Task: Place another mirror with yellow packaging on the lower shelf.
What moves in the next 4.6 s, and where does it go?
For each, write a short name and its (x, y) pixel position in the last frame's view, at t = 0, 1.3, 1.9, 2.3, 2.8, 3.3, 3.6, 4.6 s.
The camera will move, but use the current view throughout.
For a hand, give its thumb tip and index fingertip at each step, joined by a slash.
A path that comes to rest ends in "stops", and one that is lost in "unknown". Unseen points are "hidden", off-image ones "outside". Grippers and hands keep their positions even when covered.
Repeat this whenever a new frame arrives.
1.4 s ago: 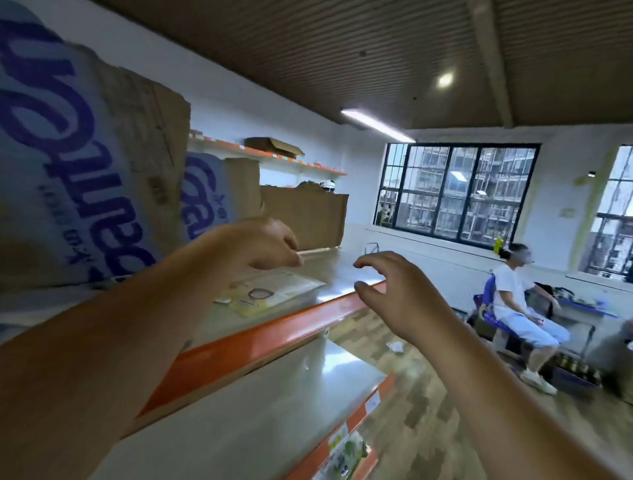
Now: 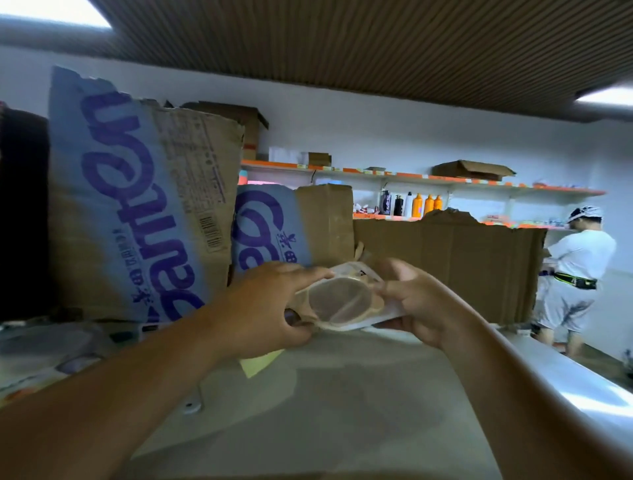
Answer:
mirror in yellow packaging: (321, 309) (279, 306) outside hidden hidden hidden hidden outside
left hand: (320, 326)/(335, 268) (222, 364)/(264, 305) outside unknown
right hand: (367, 286)/(364, 268) (324, 282)/(323, 252) (56, 300)/(8, 229) unknown

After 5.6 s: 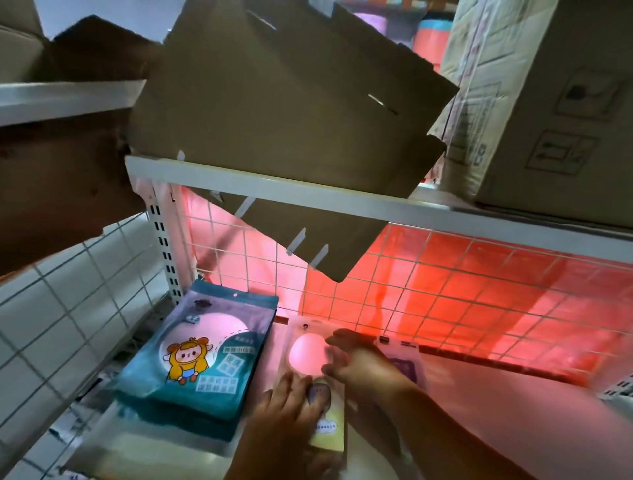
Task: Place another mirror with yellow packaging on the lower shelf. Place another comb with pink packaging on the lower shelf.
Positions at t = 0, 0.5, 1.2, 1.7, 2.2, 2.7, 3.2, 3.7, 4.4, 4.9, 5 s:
mirror in yellow packaging: (315, 384) (313, 383) (311, 384) (311, 382) (331, 418) stops
left hand: (333, 467)/(313, 410) (334, 479)/(319, 410) (317, 472)/(320, 405) (340, 417)/(337, 377) (487, 348)/(481, 306) unknown
right hand: (321, 365)/(325, 335) (313, 376)/(326, 334) (315, 379)/(324, 338) (325, 362)/(332, 333) (478, 342)/(474, 304) unknown

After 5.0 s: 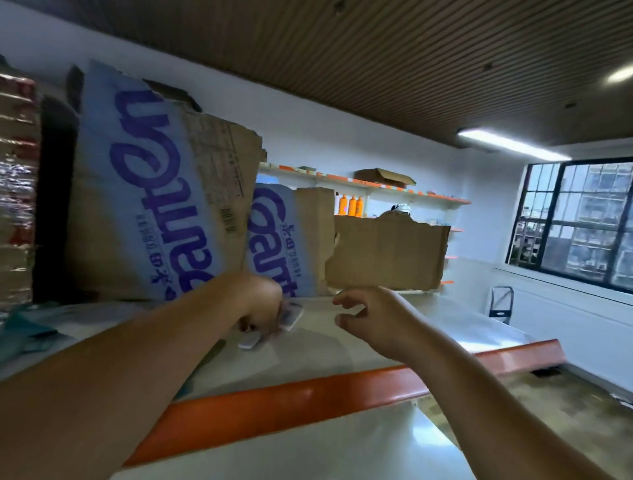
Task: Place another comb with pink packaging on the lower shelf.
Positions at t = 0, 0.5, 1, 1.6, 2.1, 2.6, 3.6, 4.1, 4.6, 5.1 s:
comb in pink packaging: (282, 320) (315, 301) (310, 287) (315, 267) (303, 222) (137, 193) hidden hidden outside outside
left hand: (265, 333)/(266, 329) (292, 315)/(297, 314) (277, 283)/(288, 287) (279, 262)/(280, 271) (259, 231)/(265, 254) (57, 254)/(88, 195) unknown
right hand: (333, 316)/(331, 298) (323, 288)/(317, 285) (314, 303)/(302, 277) (318, 259)/(308, 248) (297, 250)/(310, 212) (136, 235)/(175, 177) unknown

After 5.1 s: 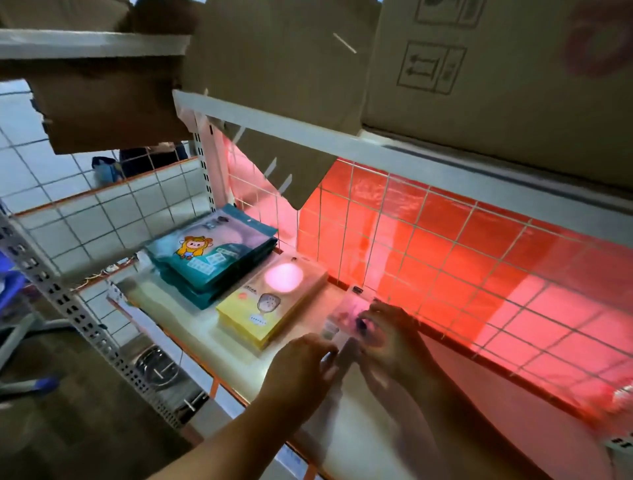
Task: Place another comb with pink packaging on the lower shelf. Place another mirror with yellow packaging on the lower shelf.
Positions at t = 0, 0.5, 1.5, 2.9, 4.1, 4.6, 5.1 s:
left hand: (348, 359)/(338, 358) (344, 365)/(340, 356) (355, 326)/(354, 296) unknown
right hand: (354, 343)/(357, 318) (355, 345)/(357, 320) (367, 320)/(373, 290) unknown

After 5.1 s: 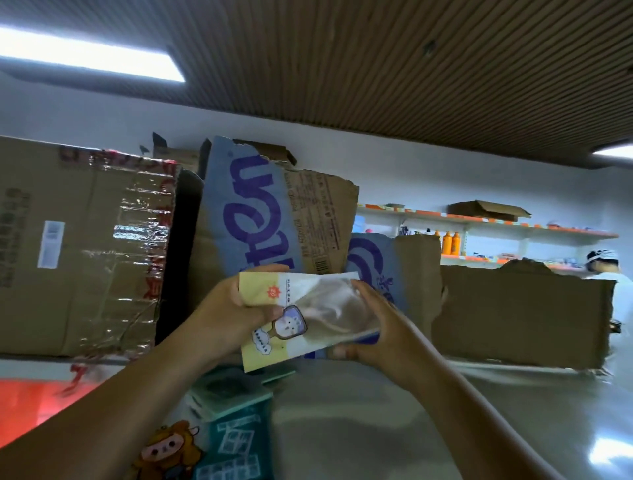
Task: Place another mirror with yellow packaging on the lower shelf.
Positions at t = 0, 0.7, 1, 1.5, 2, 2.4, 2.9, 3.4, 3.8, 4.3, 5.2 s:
mirror in yellow packaging: (305, 315) (314, 332) (334, 318) (268, 330) outside hidden outside outside outside outside outside
left hand: (285, 317)/(288, 277) (325, 317)/(313, 273) (307, 402)/(321, 322) (188, 364)/(249, 337) outside unknown
right hand: (336, 352)/(347, 293) (341, 340)/(365, 274) (357, 332)/(383, 275) (299, 346)/(317, 273) outside unknown

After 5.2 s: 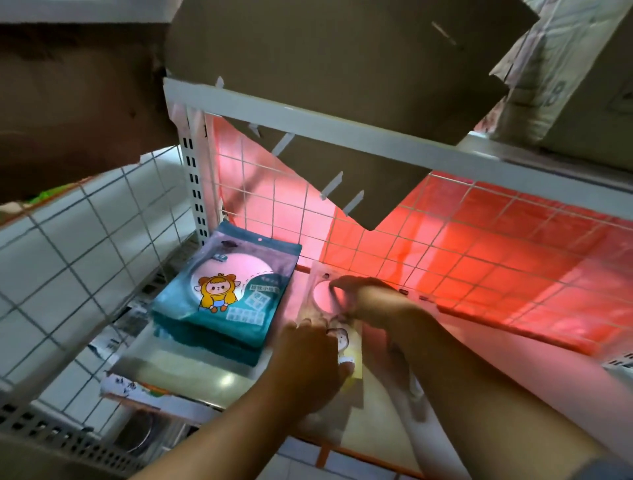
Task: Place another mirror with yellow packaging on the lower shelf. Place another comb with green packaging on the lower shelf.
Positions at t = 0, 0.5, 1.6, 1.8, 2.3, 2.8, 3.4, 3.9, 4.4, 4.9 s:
left hand: (356, 359)/(337, 334) (347, 337)/(345, 323) unknown

